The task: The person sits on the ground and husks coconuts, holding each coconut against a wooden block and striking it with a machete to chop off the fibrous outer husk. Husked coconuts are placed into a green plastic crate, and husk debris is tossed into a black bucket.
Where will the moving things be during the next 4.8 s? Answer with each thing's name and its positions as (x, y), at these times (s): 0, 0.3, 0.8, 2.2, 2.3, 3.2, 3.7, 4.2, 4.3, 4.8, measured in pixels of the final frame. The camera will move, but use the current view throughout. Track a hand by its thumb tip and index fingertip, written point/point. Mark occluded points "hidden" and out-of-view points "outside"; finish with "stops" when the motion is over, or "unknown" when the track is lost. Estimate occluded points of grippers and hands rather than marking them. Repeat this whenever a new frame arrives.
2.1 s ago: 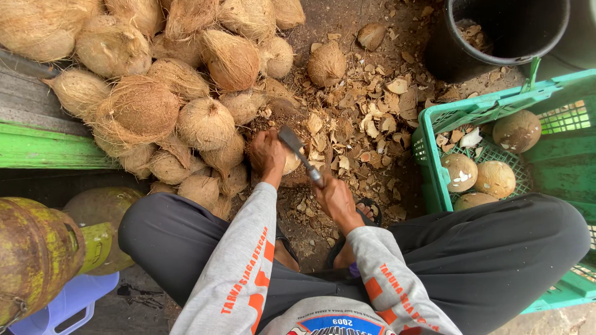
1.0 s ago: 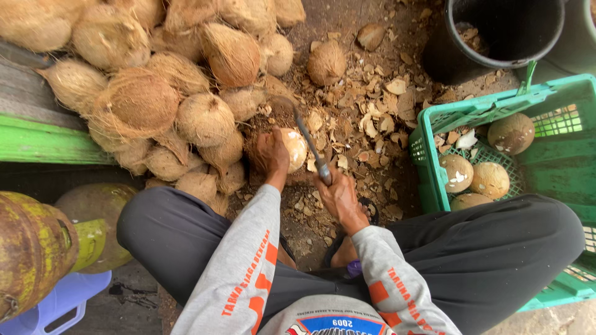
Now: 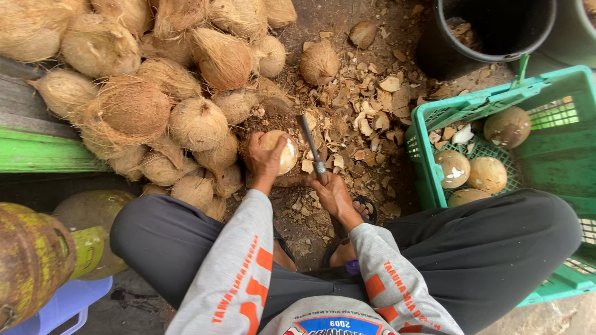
machete: (316, 158) (311, 158) (305, 161) (311, 158) (309, 164) (306, 166) (318, 156) (305, 161) (307, 164) (315, 161)
left hand: (286, 136)/(269, 135) (268, 130)/(265, 141) (274, 131)/(265, 139) (278, 132)/(269, 132) (277, 134)/(269, 133) (277, 134)/(267, 134) (278, 133)/(269, 144) (272, 133)/(270, 150) (271, 132)/(272, 146) (272, 132)/(269, 139)
right hand: (311, 179)/(312, 185) (305, 177)/(313, 187) (305, 180)/(307, 188) (304, 178)/(314, 190) (301, 183)/(311, 193) (302, 186)/(304, 195) (309, 175)/(317, 186) (305, 178)/(312, 188) (305, 179)/(308, 191) (309, 183)/(323, 189)

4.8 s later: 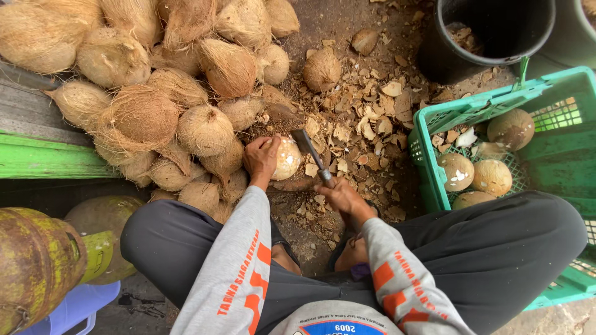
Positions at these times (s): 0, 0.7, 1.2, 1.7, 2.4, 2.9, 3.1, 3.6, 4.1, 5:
left hand: (277, 138)/(274, 145) (280, 130)/(276, 140) (280, 136)/(274, 146) (297, 155)/(276, 135) (278, 135)/(277, 145) stops
right hand: (313, 187)/(327, 193) (317, 176)/(319, 183) (314, 187)/(318, 195) (317, 177)/(322, 185) (313, 177)/(321, 188) (320, 178)/(320, 186) (311, 184)/(320, 194) (317, 185)/(319, 189) (315, 183)/(314, 193) (311, 185)/(319, 197)

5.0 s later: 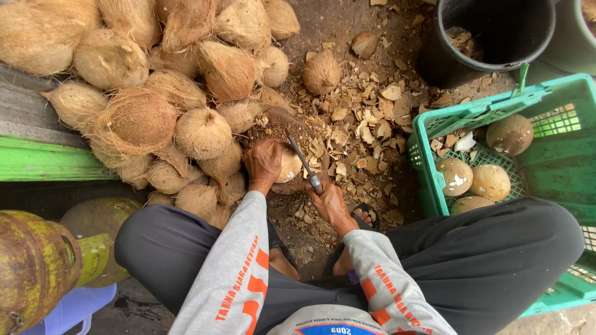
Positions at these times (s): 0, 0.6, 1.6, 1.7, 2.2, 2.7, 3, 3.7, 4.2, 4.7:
machete: (310, 172) (313, 167) (314, 165) (314, 172) (314, 171) (309, 174) (313, 172) (328, 156) (311, 164) (321, 166)
pale peeled coconut: (283, 162) (284, 160) (283, 158) (281, 159) (281, 159) (282, 163) (281, 162) (266, 163) (272, 160) (277, 156)
left hand: (278, 139)/(278, 143) (281, 142)/(275, 141) (276, 139)/(273, 138) (275, 140)/(272, 139) (275, 140)/(270, 138) (281, 146)/(275, 142) (281, 146)/(276, 142) (256, 153)/(257, 142) (259, 142)/(262, 147) (265, 137)/(267, 148)
right hand: (310, 187)/(317, 199) (306, 187)/(314, 196) (310, 183)/(314, 193) (312, 191)/(312, 198) (314, 190)/(313, 196) (311, 189)/(312, 198) (311, 188)/(324, 197) (327, 173)/(335, 182) (308, 181)/(315, 189) (317, 181)/(325, 192)

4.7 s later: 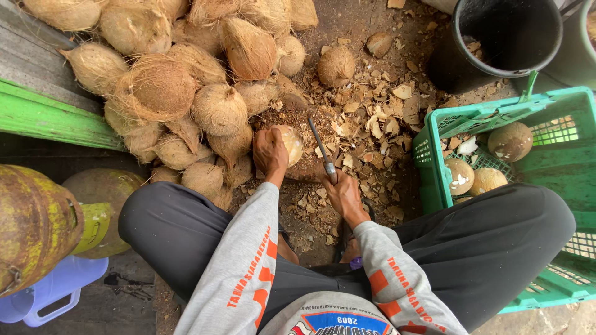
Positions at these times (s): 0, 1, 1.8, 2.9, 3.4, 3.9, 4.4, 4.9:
machete: (326, 159) (320, 157) (317, 158) (328, 169) (311, 171) (389, 141) (345, 141) (345, 146)
pale peeled coconut: (283, 146) (282, 148) (432, 136) (449, 153) stops
brown fibrous coconut: (250, 49) (250, 49) (250, 49) (249, 49) (257, 36) (287, 123) (298, 137) (302, 142)
left hand: (273, 127)/(272, 138) (301, 149)/(275, 137) (447, 156)/(442, 114) (277, 69)/(218, 52) (284, 61)/(229, 30) (296, 151)/(294, 100) (297, 118)/(279, 119) (291, 116)/(286, 121)
right hand: (321, 174)/(327, 186) (313, 175)/(317, 184) (306, 173)/(308, 178) (315, 184)/(321, 189) (310, 191)/(321, 200) (370, 150)/(372, 158) (336, 159)/(342, 164) (329, 165)/(330, 172)

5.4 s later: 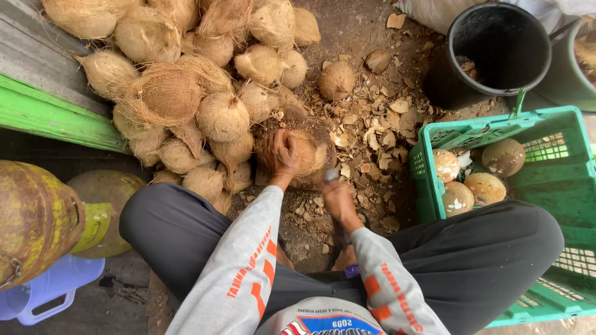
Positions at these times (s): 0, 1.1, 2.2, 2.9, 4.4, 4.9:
machete: (331, 167) (326, 169) (327, 163) (353, 148) (354, 172) (354, 172)
brown fibrous coconut: (298, 153) (293, 152) (291, 153) (283, 150) (281, 141) (287, 147)
piece of coconut husk: hidden hidden hidden (320, 148) (312, 237) (460, 119)
left hand: (295, 135)/(289, 137) (298, 135)/(289, 133) (304, 144)/(283, 130) (285, 136)/(270, 132) (296, 137)/(268, 115) (291, 135)/(264, 134)
right hand: (325, 175)/(320, 189) (321, 179)/(324, 188) (321, 180)/(317, 185) (339, 166)/(344, 175) (305, 250)/(310, 244) (432, 138)/(437, 129)

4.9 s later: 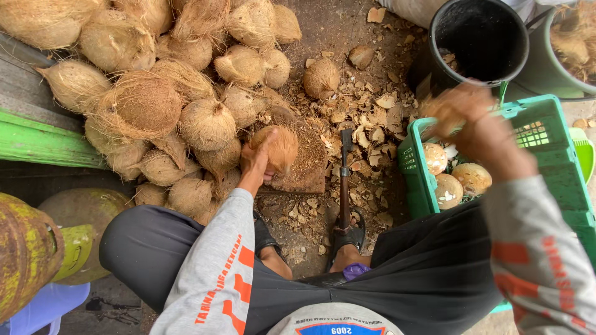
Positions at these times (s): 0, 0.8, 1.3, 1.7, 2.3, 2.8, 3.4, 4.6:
machete: (345, 169) (347, 166) (359, 142) (350, 151) (319, 169) (345, 155) (332, 164) (348, 155)
piece of coconut husk: (445, 112) (449, 54) stops
left hand: (278, 136)/(250, 137) (288, 143)/(264, 140) (282, 133)/(268, 137) (279, 132)/(269, 139) (281, 134)/(268, 141) (272, 132)/(268, 141) (268, 132)/(268, 136) (271, 131)/(272, 140)
right hand: (421, 133)/(425, 123) (338, 177)/(347, 172) (349, 161)/(350, 158) (332, 171)/(335, 179) (316, 177)/(315, 184) (335, 168)/(338, 177) (328, 182)/(332, 181) (323, 167)/(326, 184)

